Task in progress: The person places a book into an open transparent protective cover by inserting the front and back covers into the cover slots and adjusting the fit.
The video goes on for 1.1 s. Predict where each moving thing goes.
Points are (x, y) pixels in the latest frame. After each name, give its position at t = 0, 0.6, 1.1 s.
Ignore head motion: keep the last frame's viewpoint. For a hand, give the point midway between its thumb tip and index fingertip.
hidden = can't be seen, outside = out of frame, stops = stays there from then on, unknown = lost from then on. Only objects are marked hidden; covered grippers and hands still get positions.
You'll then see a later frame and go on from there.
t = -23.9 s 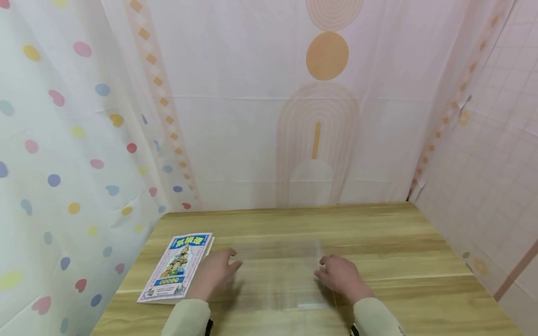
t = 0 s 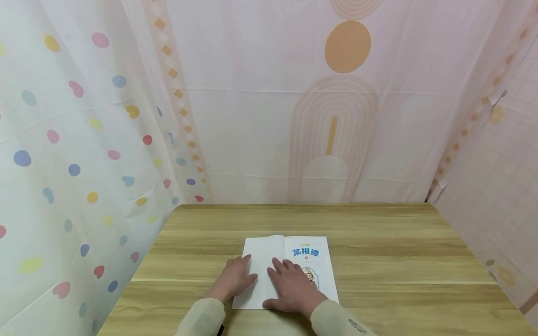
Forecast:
right hand: (253, 283) (259, 274) (257, 276)

